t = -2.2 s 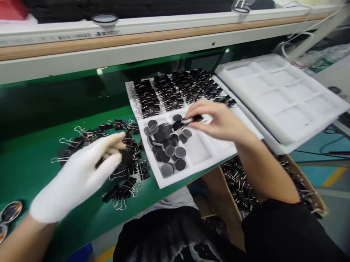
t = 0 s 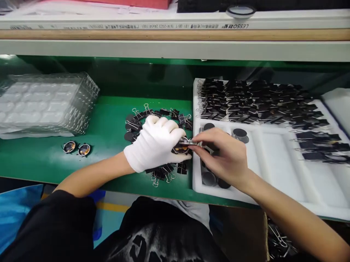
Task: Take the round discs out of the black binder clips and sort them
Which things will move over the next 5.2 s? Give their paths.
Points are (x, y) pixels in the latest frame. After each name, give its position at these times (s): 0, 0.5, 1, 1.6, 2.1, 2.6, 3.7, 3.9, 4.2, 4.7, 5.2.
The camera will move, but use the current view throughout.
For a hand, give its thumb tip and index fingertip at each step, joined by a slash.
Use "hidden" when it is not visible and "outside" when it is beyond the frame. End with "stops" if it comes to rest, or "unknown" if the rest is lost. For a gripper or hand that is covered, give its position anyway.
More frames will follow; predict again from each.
round watch case with orange interior: (181, 148) (186, 148) (200, 139) (200, 146) (211, 124) (210, 125) (208, 138) (210, 137) (214, 133) (217, 135) (213, 137)
dark round disc: (189, 143) (188, 148) (198, 139) (198, 147) (209, 125) (207, 126) (202, 138) (204, 136) (207, 133) (210, 135) (208, 137)
black binder clip: hidden hidden (147, 109) (192, 140) (212, 120) (210, 121) (205, 123) (206, 120) hidden hidden hidden
black binder clip: hidden hidden hidden hidden hidden hidden hidden hidden (206, 119) (211, 126) (205, 129)
left hand: (188, 150)/(178, 135) (191, 158)/(185, 138) (151, 102)/(142, 106) (181, 146)/(161, 143) (181, 136)/(165, 140) (188, 139)/(173, 146) (207, 90)/(199, 108) (218, 73)/(206, 108) (219, 64)/(204, 104) (234, 76)/(213, 112) (222, 102)/(194, 120)
right hand: (193, 143)/(189, 143) (182, 153)/(178, 142) (198, 139)/(196, 138) (193, 153)/(194, 147) (210, 122)/(206, 128) (206, 123)/(203, 128) (197, 139)/(192, 132) (197, 140)/(194, 129) (201, 134)/(197, 125) (203, 133)/(213, 151) (190, 143)/(196, 136)

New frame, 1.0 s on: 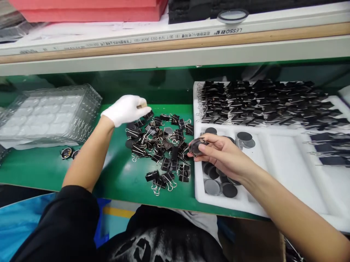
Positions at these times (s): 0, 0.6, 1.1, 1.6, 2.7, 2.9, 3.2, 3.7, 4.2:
round watch case with orange interior: (197, 148) (196, 157) (207, 133) (206, 133) (201, 148) (203, 146) (207, 141) (210, 144) (209, 145)
dark round disc: (197, 146) (196, 156) (207, 132) (206, 133) (199, 147) (201, 145) (205, 140) (208, 143) (207, 144)
black binder clip: (147, 116) (190, 148) (210, 127) (208, 128) (202, 131) (202, 128) hidden hidden hidden
black binder clip: hidden hidden hidden hidden hidden hidden (202, 128) (208, 134) (203, 137)
left hand: (150, 110)/(141, 114) (180, 154)/(159, 151) (179, 143)/(163, 148) (187, 147)/(172, 154) (198, 100)/(195, 115) (209, 83)/(202, 116) (210, 73)/(199, 112) (227, 84)/(210, 119) (219, 109)/(190, 128)
right hand: (196, 147)/(195, 146) (191, 163)/(192, 155) (207, 130)/(205, 134) (204, 131)/(202, 134) (195, 148)/(188, 141) (195, 148)/(191, 138) (200, 142)/(195, 133) (201, 141)/(213, 160) (188, 152)/(194, 143)

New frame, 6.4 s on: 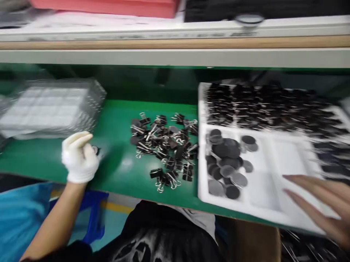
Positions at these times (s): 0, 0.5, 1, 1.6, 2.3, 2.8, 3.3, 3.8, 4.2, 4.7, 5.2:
round watch case with orange interior: (95, 151) (89, 156) (103, 150) (168, 149) (200, 144) (209, 139) (217, 150) (225, 136) (220, 135) (216, 136) (240, 128)
dark round disc: hidden hidden hidden (237, 152) (200, 142) (208, 138) (214, 150) (222, 135) (218, 134) (214, 135) (239, 128)
black binder clip: hidden hidden hidden hidden hidden hidden (209, 136) (225, 128) hidden hidden hidden
black binder clip: hidden hidden hidden hidden hidden hidden hidden (201, 131) (201, 134) (204, 136) (239, 132)
left hand: (92, 147)/(92, 137) (103, 156)/(87, 141) (112, 154)/(106, 146) (170, 153)/(162, 141) (189, 141)/(184, 123) (181, 112)/(169, 116) (202, 139)/(187, 135) (191, 136)/(171, 139) (194, 138)/(174, 142) (197, 140)/(177, 144) (187, 111)/(183, 115)

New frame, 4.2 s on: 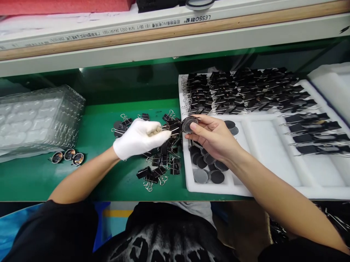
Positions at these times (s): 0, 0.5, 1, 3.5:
round watch case with orange interior: (190, 125) (187, 127) (208, 116) (199, 126)
dark round disc: (190, 124) (187, 126) (208, 116) (199, 126)
black binder clip: (175, 127) (179, 129) (209, 120) hidden
left hand: (169, 133)/(150, 140) (173, 133)/(155, 141) (161, 106)/(160, 111) (192, 96)/(184, 112)
right hand: (188, 126)/(187, 120) (183, 129)/(182, 122) (209, 105)/(205, 108) (194, 125)/(193, 110)

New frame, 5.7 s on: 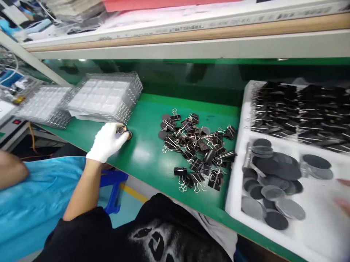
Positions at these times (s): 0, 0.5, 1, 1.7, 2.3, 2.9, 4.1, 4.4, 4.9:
round watch case with orange interior: (127, 135) (135, 138) (144, 141) (257, 151) outside (314, 152) (261, 112) (212, 96) (198, 101)
dark round disc: hidden hidden hidden (239, 149) (307, 123) (280, 147) (240, 113) (208, 99) (201, 104)
black binder clip: hidden hidden hidden hidden hidden (277, 130) (186, 90) (193, 93) (176, 108)
left hand: (126, 133)/(123, 126) (142, 140)/(141, 134) (150, 143)/(145, 135) (237, 132)/(247, 131) (252, 115)/(226, 119) (262, 125)/(230, 137) (188, 89)/(178, 101) (192, 88)/(187, 108) (178, 105)/(162, 116)

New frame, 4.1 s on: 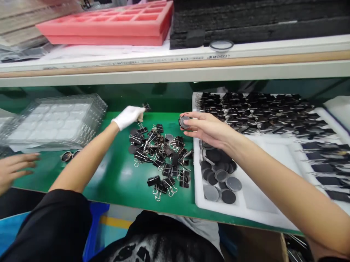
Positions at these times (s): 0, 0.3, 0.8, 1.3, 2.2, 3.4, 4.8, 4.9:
round watch case with orange interior: (185, 122) (165, 113) (161, 117) (159, 122) (150, 122) (148, 122) (151, 126) (153, 125)
dark round disc: (185, 122) (165, 113) (161, 116) (158, 122) (150, 121) (147, 121) (151, 125) (153, 125)
black binder clip: (146, 107) (151, 109) (141, 123) (146, 123) (143, 125) (143, 125) (157, 122) (159, 122)
left hand: (147, 106)/(142, 117) (149, 106)/(150, 122) (142, 120)/(130, 132) (148, 104)/(146, 104) (137, 112)/(138, 104) (140, 110)/(140, 103) (138, 120)/(133, 129) (138, 107)/(135, 117)
right hand: (181, 121)/(180, 116) (164, 115)/(163, 109) (157, 120)/(160, 114) (160, 128)/(155, 121) (152, 126)/(147, 121) (149, 126)/(143, 121) (155, 128)/(153, 123) (156, 129)/(154, 123)

